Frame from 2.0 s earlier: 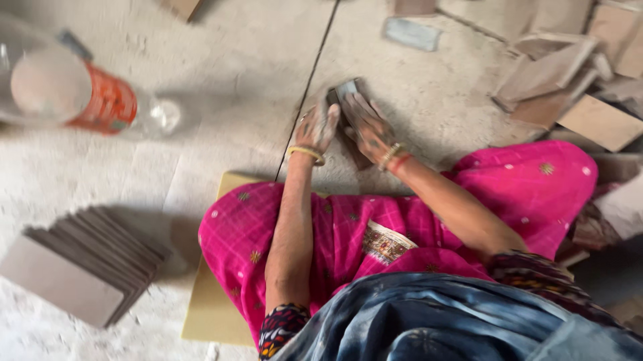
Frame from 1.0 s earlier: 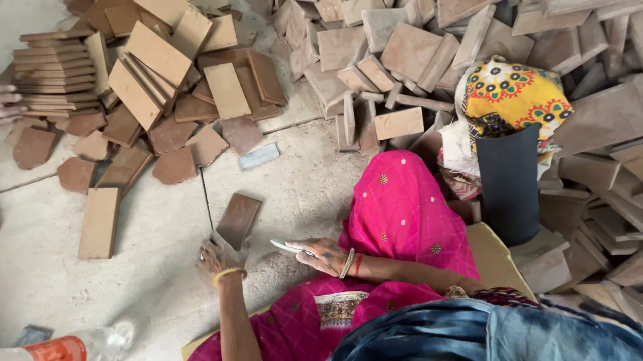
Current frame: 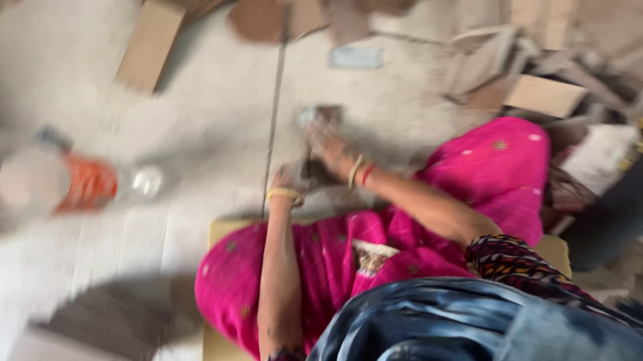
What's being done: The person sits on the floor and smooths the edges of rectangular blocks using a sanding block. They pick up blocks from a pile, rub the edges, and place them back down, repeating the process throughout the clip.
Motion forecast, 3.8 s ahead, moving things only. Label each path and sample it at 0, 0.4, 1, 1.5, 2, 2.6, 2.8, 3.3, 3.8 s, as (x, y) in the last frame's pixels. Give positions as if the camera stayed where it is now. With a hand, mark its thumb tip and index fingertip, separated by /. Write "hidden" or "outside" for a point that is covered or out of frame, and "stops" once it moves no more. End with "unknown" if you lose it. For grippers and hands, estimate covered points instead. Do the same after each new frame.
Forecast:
small blue-grey sanding block: (309, 119) (301, 120) (317, 107) (324, 114) (337, 98) (334, 145) (326, 121) (313, 108) (309, 120)
left hand: (317, 182)/(303, 169) (310, 185)/(301, 181) (312, 187)/(303, 187) (314, 186)/(303, 185) (328, 185)/(316, 174) (311, 174)/(306, 171) (287, 143)/(283, 138) (295, 154)/(287, 143) (297, 155)/(288, 144)
right hand: (316, 153)/(305, 131) (304, 142)/(294, 116) (315, 130)/(308, 100) (317, 143)/(319, 112) (331, 132)/(332, 104) (349, 158)/(329, 135) (338, 152)/(328, 127) (319, 144)/(310, 121) (315, 139)/(307, 116)

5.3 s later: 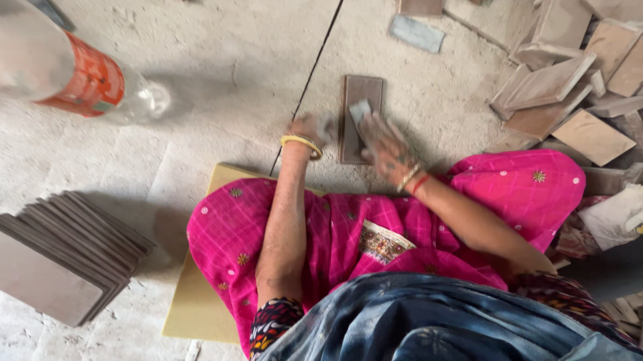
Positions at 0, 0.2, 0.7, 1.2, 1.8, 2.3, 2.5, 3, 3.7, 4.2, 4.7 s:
brown rectangular tile: (362, 119) (362, 119) (362, 119) (362, 119) (360, 121) (335, 131) (339, 124) (357, 115) stops
small blue-grey sanding block: (362, 113) (372, 72) (346, 80) (342, 101) (356, 135) (341, 120) (348, 124) (353, 110) (366, 102) (387, 117) (380, 120)
left hand: (331, 128)/(326, 127) (312, 101)/(313, 97) (292, 79)/(292, 75) (297, 84)/(298, 77) (352, 86)/(349, 59) (324, 149)/(315, 98) (326, 137)/(327, 91) (312, 132)/(289, 95) (291, 86)/(285, 75) (287, 91)/(283, 80) (274, 95)/(270, 85)
right hand: (363, 142)/(363, 115) (375, 114)/(368, 79) (347, 119)/(342, 90) (352, 143)/(340, 113) (351, 173)/(355, 145) (342, 153)/(341, 128) (350, 157)/(351, 131) (350, 143)/(353, 115) (350, 129)/(360, 102) (370, 147)/(382, 121) (369, 150)/(380, 124)

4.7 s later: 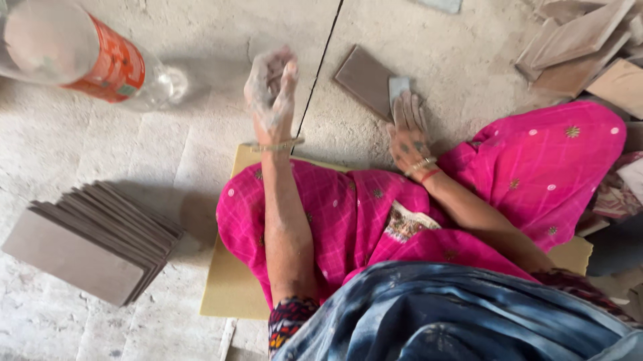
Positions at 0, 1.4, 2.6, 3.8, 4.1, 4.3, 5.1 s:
brown rectangular tile: (376, 88) (373, 105) (376, 107) (373, 112) (375, 116) (372, 115) (363, 119)
small blue-grey sanding block: (400, 90) (366, 83) (399, 89) (338, 93) (403, 89) (407, 88) (334, 113)
left hand: (293, 66)/(287, 58) (324, 56)/(340, 72) (307, 66)/(350, 69) (303, 82)/(343, 77) (330, 90)/(348, 82) (361, 112)/(352, 93) (348, 136)/(349, 119)
right hand: (390, 123)/(399, 95) (359, 122)/(368, 91) (382, 112)/(397, 80) (338, 138)/(351, 92) (383, 101)/(400, 74) (396, 94)/(411, 75) (358, 121)/(351, 110)

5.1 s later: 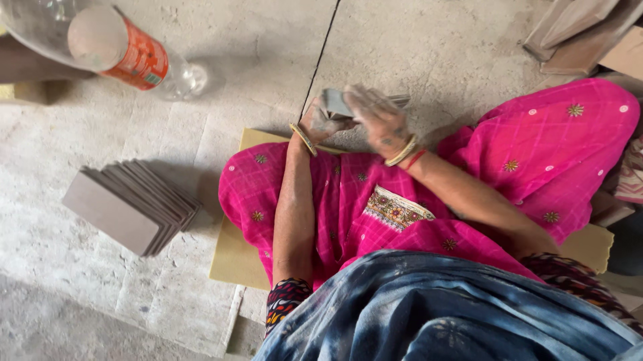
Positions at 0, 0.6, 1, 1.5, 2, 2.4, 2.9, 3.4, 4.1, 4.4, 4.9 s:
small blue-grey sanding block: (338, 101) (327, 106) (350, 96) (396, 86) (307, 109) (400, 84) (391, 79) (392, 80) (389, 82) (312, 98) (386, 82)
left hand: (353, 124)/(354, 108) (350, 122)/(349, 106) (350, 119)/(355, 106) (354, 122)/(359, 97) (344, 118)/(342, 113) (348, 123)/(352, 98) (355, 123)/(357, 97) (358, 121)/(361, 95) (352, 119)/(355, 97) (345, 117)/(345, 106) (337, 122)/(332, 99)
right hand: (361, 109)/(352, 97) (347, 111)/(337, 102) (374, 105)/(362, 89) (412, 97)/(400, 81) (339, 115)/(321, 103) (416, 106)/(415, 84) (410, 99)/(401, 76) (416, 107)/(403, 76) (404, 94)/(392, 75) (339, 111)/(324, 98) (395, 96)/(394, 83)

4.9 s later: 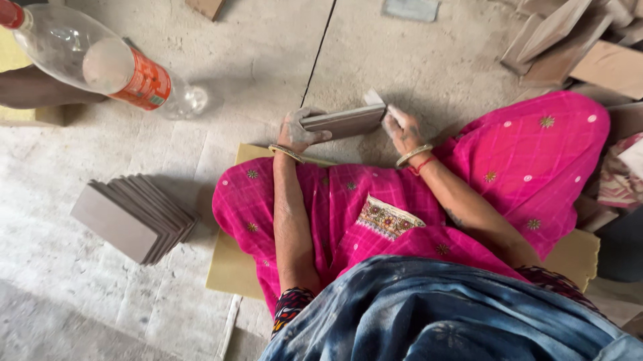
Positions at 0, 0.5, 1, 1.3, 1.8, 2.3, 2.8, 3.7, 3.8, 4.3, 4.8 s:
brown rectangular tile: (344, 122) (321, 136) (351, 120) (347, 123) (345, 112) (351, 122) (347, 121) (355, 107) (355, 107) (364, 112) (370, 110)
small blue-grey sanding block: (375, 99) (353, 103) (355, 90) (328, 101) (360, 94) (328, 104) (321, 102) (430, 86) (414, 80) (332, 90) (356, 90)
left hand: (329, 137)/(323, 116) (342, 132)/(349, 115) (364, 122)/(359, 113) (353, 116)/(353, 110) (354, 123)/(354, 104) (366, 128)/(363, 114) (367, 121)/(365, 110) (364, 118)/(363, 95) (365, 116)/(364, 93) (373, 107)/(372, 100) (375, 119)/(375, 110)
right hand: (383, 112)/(382, 100) (363, 126)/(361, 106) (372, 111)/(366, 90) (354, 117)/(344, 100) (388, 112)/(379, 96) (355, 119)/(340, 104) (351, 114)/(338, 102) (445, 101)/(442, 89) (434, 99)/(430, 84) (357, 106)/(343, 93) (384, 105)/(365, 90)

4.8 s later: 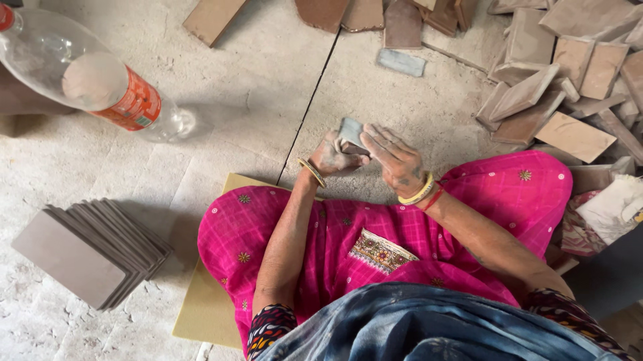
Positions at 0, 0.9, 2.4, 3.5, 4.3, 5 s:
brown rectangular tile: (358, 150) (353, 146) (343, 155) (345, 154) (346, 150) (339, 156)
small blue-grey sanding block: (353, 132) (363, 118) (366, 133) (325, 139) (315, 132) (291, 152)
left hand: (362, 159)/(363, 151) (361, 152)/(359, 138) (332, 169)/(335, 150) (335, 170)/(334, 154) (328, 165)/(323, 163) (321, 167)/(321, 159)
right hand: (377, 149)/(362, 134) (379, 134)/(371, 118) (379, 141)/(373, 130) (345, 149)/(338, 139) (335, 156)/(328, 140) (315, 167)/(306, 157)

